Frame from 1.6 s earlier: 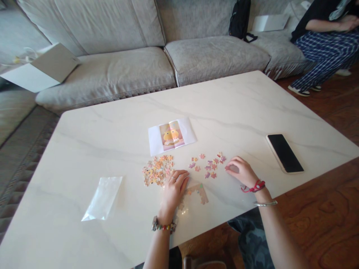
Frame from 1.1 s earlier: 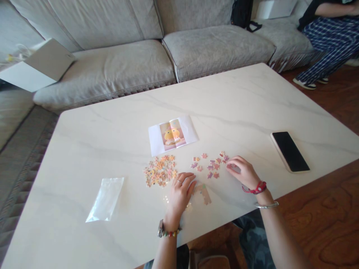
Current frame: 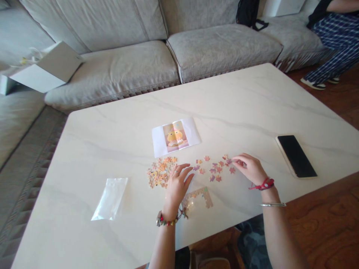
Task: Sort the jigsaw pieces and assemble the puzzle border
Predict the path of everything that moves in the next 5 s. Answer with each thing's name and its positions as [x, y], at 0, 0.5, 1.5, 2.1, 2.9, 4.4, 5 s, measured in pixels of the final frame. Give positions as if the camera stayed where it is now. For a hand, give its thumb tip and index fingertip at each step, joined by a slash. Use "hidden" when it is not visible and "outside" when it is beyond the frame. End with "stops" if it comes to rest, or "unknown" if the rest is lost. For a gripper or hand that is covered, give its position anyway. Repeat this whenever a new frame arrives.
salmon pink jigsaw piece: hidden hidden hidden [217, 175] [213, 222] [209, 221] [192, 221]
left hand: [192, 175]/[194, 169] [193, 177]/[194, 172] [191, 177]/[194, 172] [200, 184]/[202, 178] [205, 226]/[207, 222] [199, 220]/[201, 207] [184, 222]/[188, 213]
right hand: [235, 163]/[232, 163] [230, 164]/[230, 164] [222, 166]/[220, 166] [222, 177]/[216, 172] [215, 218]/[213, 209] [212, 218]/[210, 214] [196, 219]/[195, 217]

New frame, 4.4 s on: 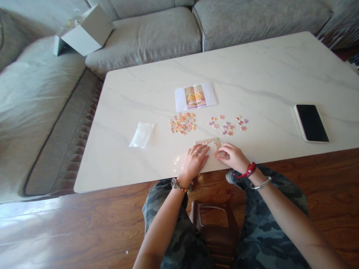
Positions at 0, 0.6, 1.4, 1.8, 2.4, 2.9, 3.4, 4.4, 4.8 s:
salmon pink jigsaw piece: [216, 155] [202, 156] [223, 149] [215, 153] [212, 153] [236, 137] [238, 135] stops
left hand: [207, 157]/[210, 149] [195, 157]/[199, 152] [197, 155]/[200, 150] [196, 154]/[200, 150] [195, 154]/[199, 149] [211, 144]/[215, 140] [227, 140]/[231, 136] [211, 130]/[214, 127] [212, 129]/[215, 125]
right hand: [218, 157]/[217, 154] [204, 158]/[204, 157] [225, 153]/[222, 150] [215, 156]/[215, 153] [213, 153]/[212, 152] [236, 138]/[237, 136] [239, 138]/[238, 135] [238, 120]/[236, 121] [238, 118]/[235, 119]

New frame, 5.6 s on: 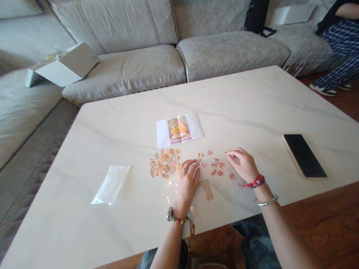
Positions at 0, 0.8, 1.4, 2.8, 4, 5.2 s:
pink jigsaw edge piece: hidden hidden [224, 164] [216, 205] [215, 201] hidden
left hand: [198, 170]/[201, 165] [201, 170]/[204, 167] [203, 172]/[205, 167] [207, 213]/[210, 206] [210, 216]/[214, 206] [214, 201]/[218, 193]
right hand: [230, 157]/[226, 157] [225, 164]/[222, 161] [225, 167]/[224, 164] [216, 202]/[216, 202] [215, 199]/[216, 201] [243, 169]/[243, 169]

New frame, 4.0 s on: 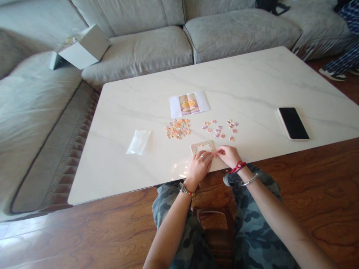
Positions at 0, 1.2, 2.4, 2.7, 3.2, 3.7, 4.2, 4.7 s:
left hand: [212, 162]/[215, 156] [215, 151]/[219, 146] [219, 140]/[222, 136] [209, 134]/[212, 129] [204, 132]/[206, 127] [216, 136]/[218, 132] [215, 135]/[217, 132] [213, 135]/[215, 131]
right hand: [216, 154]/[217, 155] [239, 130]/[240, 132] [236, 132]/[235, 131] [234, 128]/[233, 128] [230, 126]/[229, 126] [241, 125]/[240, 126] stops

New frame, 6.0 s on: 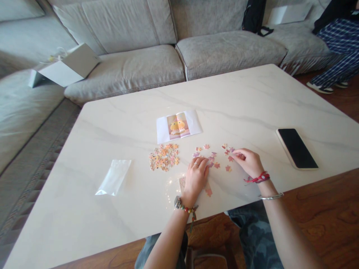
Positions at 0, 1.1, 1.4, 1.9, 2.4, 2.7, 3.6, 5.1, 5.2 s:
right hand: [234, 156]/[233, 156] [233, 157]/[232, 157] [232, 157]/[231, 157] [228, 158]/[227, 157] [227, 157]/[226, 157] [227, 157]/[225, 157] [226, 157]/[224, 157] [225, 157]/[223, 157] [223, 158]/[221, 157]

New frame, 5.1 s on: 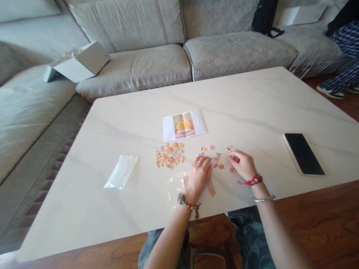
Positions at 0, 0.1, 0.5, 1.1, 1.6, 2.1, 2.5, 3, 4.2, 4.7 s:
orange-pink jigsaw piece: [229, 156] [227, 157] [217, 157] [186, 174] [161, 157] hidden hidden hidden hidden hidden
small pastel jigsaw piece: hidden hidden hidden hidden hidden hidden hidden hidden [204, 168] [222, 160]
left hand: [210, 166]/[214, 162] [209, 166]/[213, 161] [204, 167]/[208, 162] [167, 173]/[170, 167] [157, 162]/[157, 160] [158, 161]/[157, 160] [158, 162]/[158, 160] [158, 161]/[157, 160] [204, 170]/[202, 170] [163, 171]/[158, 164]
right hand: [229, 158]/[228, 158] [227, 159]/[226, 158] [219, 159]/[218, 160] [188, 177]/[186, 178] [163, 160]/[163, 161] [170, 161]/[167, 159] [190, 167]/[186, 165] [205, 172]/[201, 170] [206, 169]/[206, 169] [223, 161]/[223, 164]

